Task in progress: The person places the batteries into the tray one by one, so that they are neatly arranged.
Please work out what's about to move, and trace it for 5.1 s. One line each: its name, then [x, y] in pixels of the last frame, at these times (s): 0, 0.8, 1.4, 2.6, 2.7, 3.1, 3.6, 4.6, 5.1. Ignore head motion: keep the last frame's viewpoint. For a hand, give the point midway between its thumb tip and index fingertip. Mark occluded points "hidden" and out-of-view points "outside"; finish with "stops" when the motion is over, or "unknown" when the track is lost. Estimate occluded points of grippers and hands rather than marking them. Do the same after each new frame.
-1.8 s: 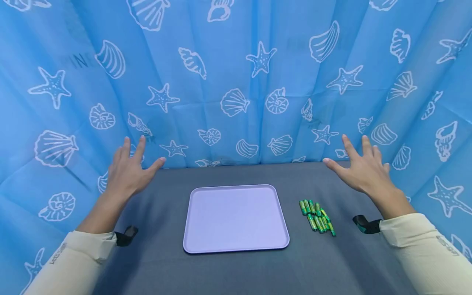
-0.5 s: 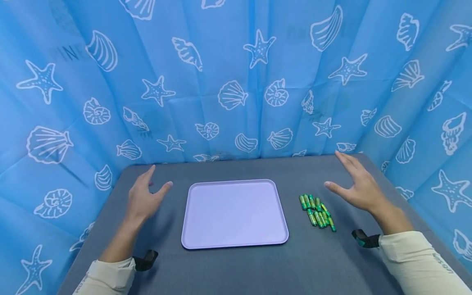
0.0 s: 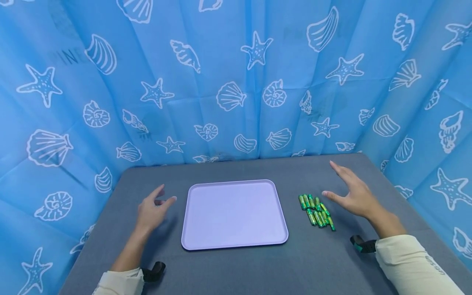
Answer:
green and gold battery: [318, 204] [318, 204] [318, 204] [319, 200] [319, 199] [306, 190] [276, 188] [218, 194] [208, 199]
left hand: [173, 190] [186, 205] [190, 215] stops
right hand: [331, 177] [328, 189] [324, 196] [321, 201] [322, 199] [310, 192] [280, 190] [221, 195] [210, 201]

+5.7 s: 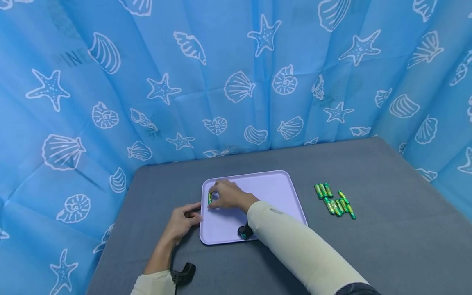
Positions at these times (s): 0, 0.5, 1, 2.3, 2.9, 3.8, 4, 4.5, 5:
green and gold battery: [328, 190] [328, 190] [328, 190] [328, 190] [328, 190] [327, 189] [327, 186] [312, 172] [283, 170]
right hand: [213, 201] [208, 202] [210, 193] [308, 162] [334, 181] [331, 190] [331, 186] [316, 174] [287, 171]

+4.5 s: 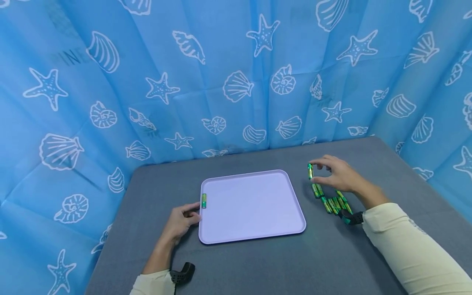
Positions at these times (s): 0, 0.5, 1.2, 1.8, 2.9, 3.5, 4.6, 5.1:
green and gold battery: [310, 171] [282, 169] [243, 177] [227, 187] [210, 200] stops
right hand: [315, 173] [286, 170] [247, 178] [231, 187] [213, 201] [211, 200] [249, 177] [296, 165]

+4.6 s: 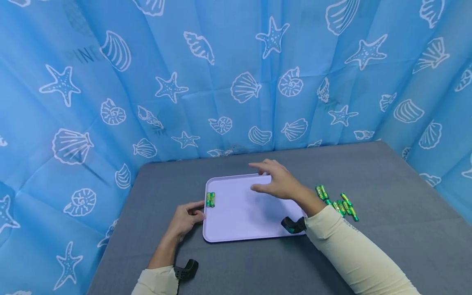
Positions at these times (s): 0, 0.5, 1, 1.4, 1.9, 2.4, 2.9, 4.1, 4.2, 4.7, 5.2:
green and gold battery: [324, 192] [324, 192] [324, 192] [324, 192] [324, 192] [326, 189] [319, 182] [266, 185] [263, 185] [241, 188] [226, 194]
right hand: [254, 178] [302, 166] [332, 168] [332, 181] [329, 190] [329, 190] [322, 184] [269, 186] [265, 186] [244, 188] [229, 195]

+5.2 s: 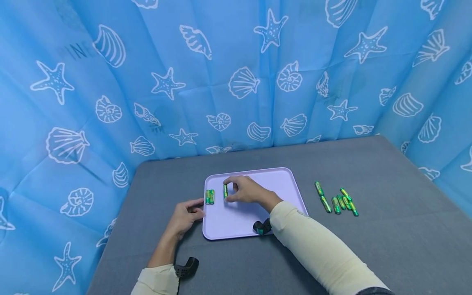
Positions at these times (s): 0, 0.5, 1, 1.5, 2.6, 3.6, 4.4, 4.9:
green and gold battery: [226, 192] [221, 194] [217, 196] stops
green and gold battery: [319, 188] [319, 188] [319, 188] [319, 188] [319, 188] [319, 188] [319, 188] [309, 178]
right hand: [228, 192] [222, 195] [219, 196] [220, 191] [289, 171] [324, 179] [324, 189] [314, 179]

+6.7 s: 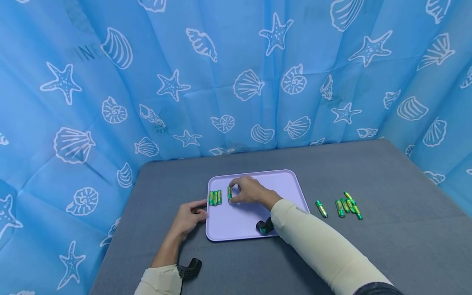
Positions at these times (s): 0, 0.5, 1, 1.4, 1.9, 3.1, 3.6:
right hand: [233, 195] [228, 197] [230, 194] [240, 188] [270, 181] [326, 207] [325, 211]

